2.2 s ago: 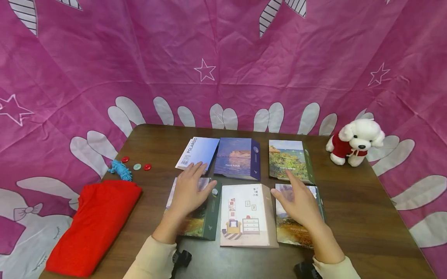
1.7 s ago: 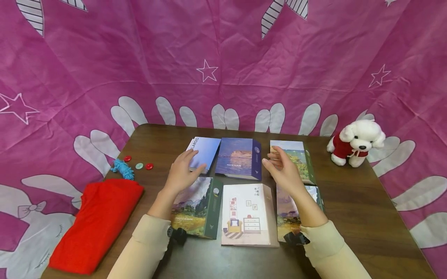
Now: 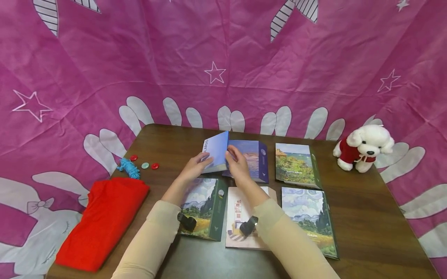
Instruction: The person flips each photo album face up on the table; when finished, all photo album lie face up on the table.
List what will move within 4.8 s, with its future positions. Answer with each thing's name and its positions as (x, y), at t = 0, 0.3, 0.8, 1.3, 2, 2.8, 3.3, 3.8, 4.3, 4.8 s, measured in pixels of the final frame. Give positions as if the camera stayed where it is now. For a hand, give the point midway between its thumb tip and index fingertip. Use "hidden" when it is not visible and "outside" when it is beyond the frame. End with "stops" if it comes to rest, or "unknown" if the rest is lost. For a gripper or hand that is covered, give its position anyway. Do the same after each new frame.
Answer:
light blue Polaroid album: (216, 152) (222, 150) (216, 149) (208, 152) (207, 156) stops
purple seascape photo album: (247, 160) (247, 160) (247, 160) (247, 160) (247, 160) (247, 160) (248, 161) (258, 159) (269, 155) (253, 154)
left hand: (209, 155) (215, 152) (205, 146) (193, 147) (199, 145) (231, 149) (235, 153) (245, 157) (259, 154) (252, 148)
right hand: (225, 149) (227, 147) (221, 153) (214, 157) (231, 151) (269, 149) (268, 157) (271, 154) (274, 147) (263, 155)

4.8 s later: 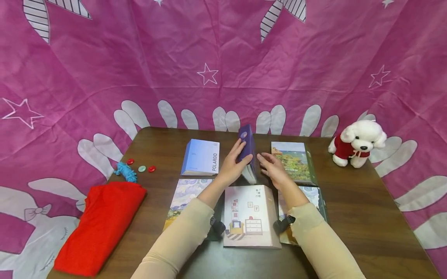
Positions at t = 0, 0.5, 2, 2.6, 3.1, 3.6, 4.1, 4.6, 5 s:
green coastal landscape photo album: (293, 163) (293, 163) (292, 162) (294, 162) (299, 156) (296, 153) (280, 152) (295, 162) (293, 162)
left hand: (246, 148) (233, 153) (274, 156) (283, 162) (292, 162) (291, 151) (277, 147) (280, 155) (278, 155)
right hand: (258, 154) (260, 155) (312, 151) (313, 158) (316, 149) (306, 146) (288, 155) (308, 155) (309, 156)

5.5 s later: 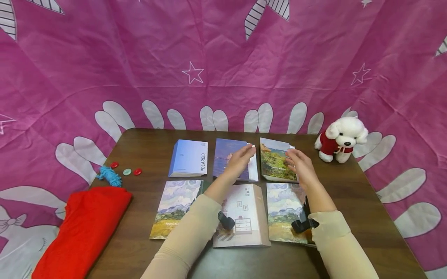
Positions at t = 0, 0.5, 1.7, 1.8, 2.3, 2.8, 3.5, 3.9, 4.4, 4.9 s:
wheat field and cypress photo album: (182, 209) (182, 209) (182, 208) (182, 207) (185, 204) (195, 198) (186, 195) (175, 196) (178, 200) (178, 205)
left hand: (252, 146) (215, 144) (171, 182) (171, 181) (172, 183) (185, 184) (180, 182) (161, 181) (159, 188) (160, 184)
right hand: (286, 151) (258, 156) (204, 187) (205, 185) (208, 182) (204, 184) (197, 180) (196, 187) (199, 189) (213, 181)

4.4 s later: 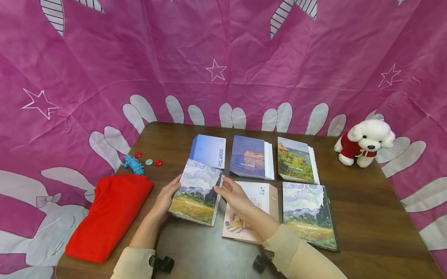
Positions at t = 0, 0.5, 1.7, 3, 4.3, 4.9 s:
left hand: (179, 179) (180, 175) (243, 191) (240, 185) (255, 169) (284, 195)
right hand: (216, 183) (231, 176) (276, 187) (264, 186) (313, 175) (332, 194)

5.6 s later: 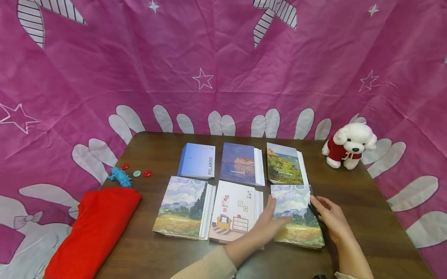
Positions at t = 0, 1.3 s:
wheat field and cypress photo album: (296, 215) (279, 206)
left hand: (281, 207) (277, 192)
right hand: (313, 197) (287, 194)

